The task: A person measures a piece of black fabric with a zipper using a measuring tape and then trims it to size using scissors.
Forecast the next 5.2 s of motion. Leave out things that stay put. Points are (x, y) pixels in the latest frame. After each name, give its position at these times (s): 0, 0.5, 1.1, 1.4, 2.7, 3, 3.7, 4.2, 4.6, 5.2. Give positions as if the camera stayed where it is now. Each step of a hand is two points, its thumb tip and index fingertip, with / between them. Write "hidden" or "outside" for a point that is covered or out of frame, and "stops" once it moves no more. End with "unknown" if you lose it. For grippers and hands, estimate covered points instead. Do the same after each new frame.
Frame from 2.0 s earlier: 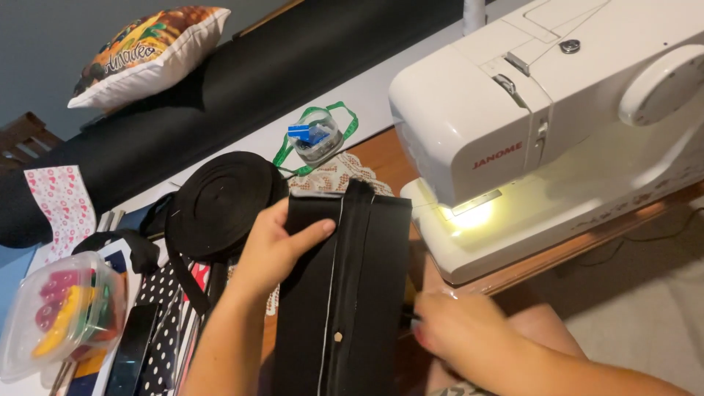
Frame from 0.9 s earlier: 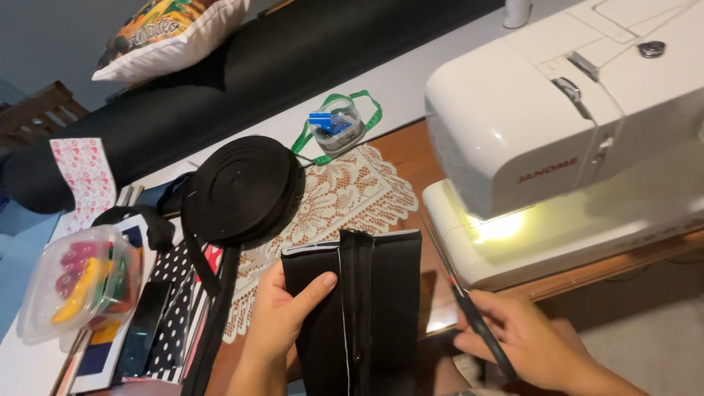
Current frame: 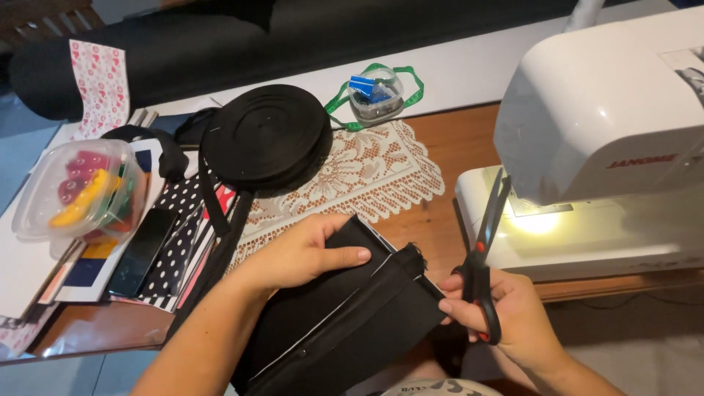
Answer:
black fabric piece with zipper: (341, 321) (317, 293) (307, 289) (231, 327) (263, 324) (276, 329) (290, 332) (300, 334) (309, 308) (346, 307)
black and red scissors: (480, 257) (456, 253) (455, 281) (419, 331) (414, 331) (414, 329) (422, 326) (427, 322) (427, 323) (432, 313)
left hand: (368, 257)/(369, 254) (393, 359)/(401, 347) (373, 305)/(353, 277) (346, 304)/(362, 307) (349, 314)/(307, 290) (385, 315)/(464, 370) unknown
right hand: (441, 306)/(444, 290) (418, 293)/(423, 287) (428, 319)/(429, 313) (413, 385)/(413, 359) (410, 381)/(439, 369) (407, 384)/(429, 368) (415, 379)/(447, 365) (424, 372)/(448, 358) (423, 371)/(429, 352) (431, 358)/(458, 349)

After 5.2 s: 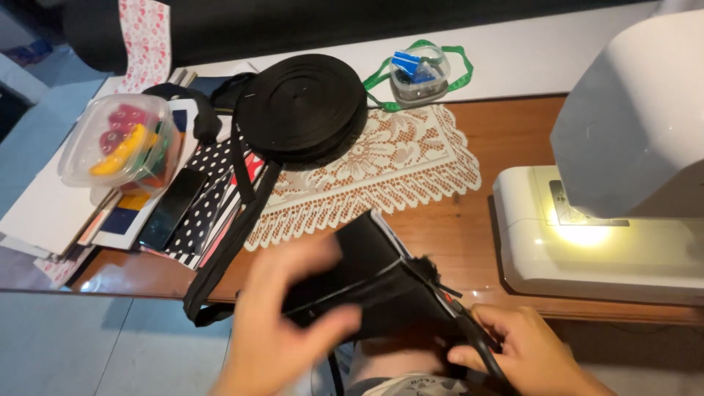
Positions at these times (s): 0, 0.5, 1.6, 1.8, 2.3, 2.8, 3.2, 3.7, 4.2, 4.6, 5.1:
black fabric piece with zipper: (368, 291) (403, 320) (427, 351) (420, 353) (423, 351) (426, 354) (429, 359) (429, 356) (431, 356) stops
black and red scissors: (458, 310) (485, 324) (483, 342) (485, 341) (485, 342) (492, 344) (489, 349) (488, 344) (487, 340) (482, 338) (480, 335)
left hand: (363, 322)/(339, 269) (418, 301)/(414, 293) (437, 327)/(437, 314) (434, 323)/(426, 316) (436, 327)/(431, 318) (439, 328)/(425, 326) (440, 331)/(429, 323) (440, 330)/(422, 329) (432, 331)/(410, 332) (438, 329)/(423, 329) (443, 336)/(429, 330)
right hand: (451, 356)/(482, 351) (484, 367)/(531, 357) outside/(535, 358) (497, 391)/(533, 358) (499, 385)/(537, 357) (503, 378)/(538, 356) (500, 388)/(537, 358) (500, 378)/(525, 355) (506, 363)/(540, 357) (497, 374)/(534, 352) (490, 375)/(526, 348)

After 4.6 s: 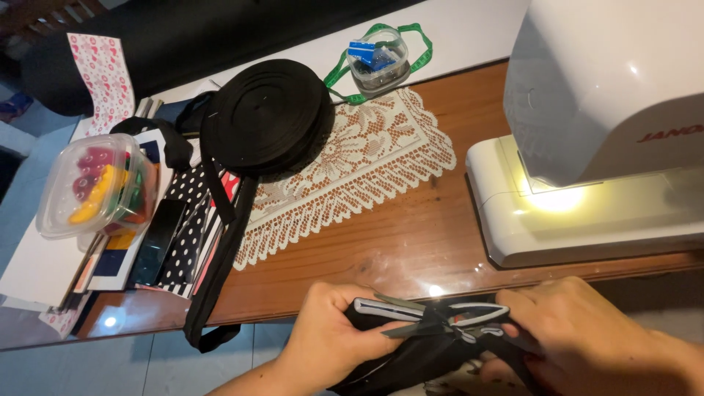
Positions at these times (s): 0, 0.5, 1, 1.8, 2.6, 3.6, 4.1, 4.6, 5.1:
black fabric piece with zipper: (409, 359) (413, 358) (412, 359) (410, 354) (409, 352) (410, 353) (409, 356) (382, 360) (317, 383)
black and red scissors: (469, 327) (466, 324) (464, 321) (454, 321) (451, 322) (449, 322) (443, 324) (414, 331) (372, 305)
left hand: (413, 330)/(399, 331) (418, 337)/(405, 332) (421, 335)/(403, 337) (392, 325)/(392, 317) (396, 328)/(392, 322) (399, 323)/(397, 321) (401, 328)/(396, 323) (372, 336)/(368, 334) (284, 350)/(287, 350)
right hand: (487, 361)/(521, 333) (480, 364)/(513, 330) (476, 359)/(505, 330) (469, 369)/(515, 337) (466, 371)/(508, 339) (486, 356)/(512, 339) (464, 374)/(501, 338) (434, 381)/(465, 337) (367, 378)/(386, 328)

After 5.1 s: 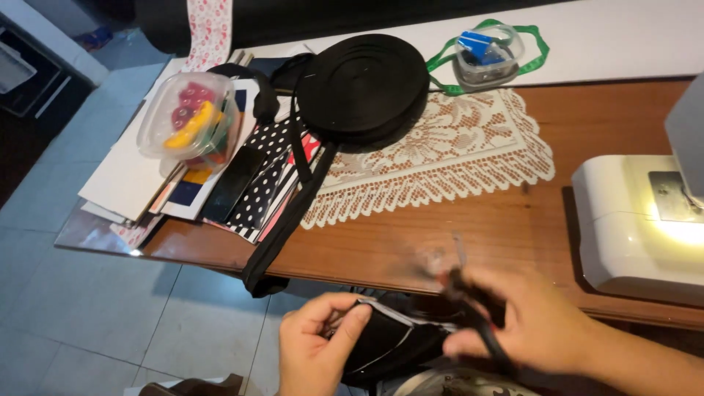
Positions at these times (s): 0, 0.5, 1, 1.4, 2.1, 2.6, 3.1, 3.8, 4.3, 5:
black fabric piece with zipper: (394, 348) (399, 322) (409, 333) (420, 343) (419, 350) (415, 354) (332, 338) (378, 310) (408, 231) (427, 221)
black and red scissors: (458, 288) (475, 204) (483, 268) (472, 313) (456, 318) (445, 318) (462, 187) (484, 192) (586, 184) (584, 253)
left hand: (366, 308)/(367, 309) (370, 298)/(373, 288) (383, 296)/(382, 292) (416, 317)/(417, 311) (408, 313)/(411, 310) (404, 320)/(404, 312) (287, 314)/(296, 304) (330, 245)/(342, 238) (406, 190)/(410, 180) (488, 305)/(500, 262)
right hand: (441, 357)/(467, 315) (439, 281)/(444, 262) (469, 332)/(485, 294) (491, 368)/(528, 317) (470, 364)/(515, 333) (458, 364)/(505, 331) (441, 212)/(486, 200) (440, 238)/(445, 241) (528, 212)/(551, 179) (526, 281)/(520, 244)

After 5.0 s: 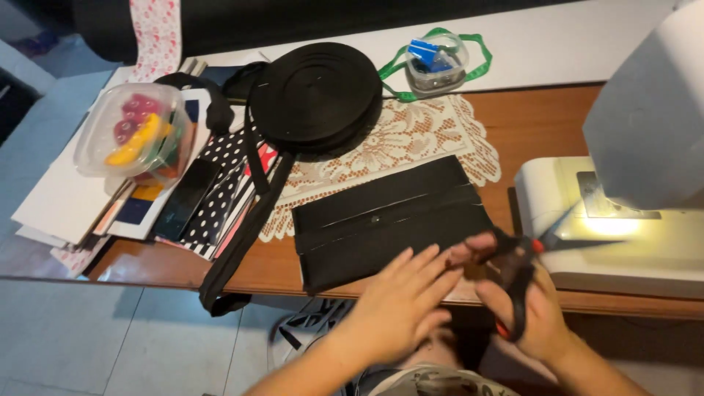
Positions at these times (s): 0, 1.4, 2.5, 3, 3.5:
black and red scissors: (528, 251) (383, 152) stops
green measuring tape: (484, 48) (449, 47) outside (385, 86) (429, 131)
right hand: (474, 282)/(469, 246) (415, 103)/(410, 88) outside (418, 154)/(417, 155) (466, 280)/(464, 276)

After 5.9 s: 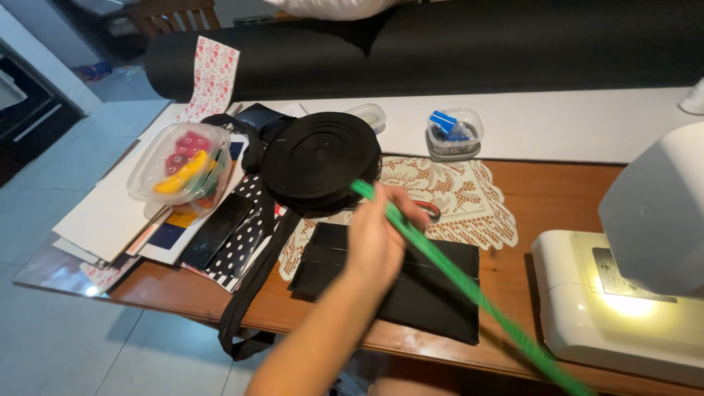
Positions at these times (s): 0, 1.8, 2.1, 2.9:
green measuring tape: (453, 275) hidden (443, 316) (445, 314)
large roll of black tape: (321, 161) (321, 161) (321, 161) (319, 107)
left hand: (379, 187)/(406, 199) (434, 353)/(453, 341) (381, 248)/(379, 219) (292, 134)/(291, 101)

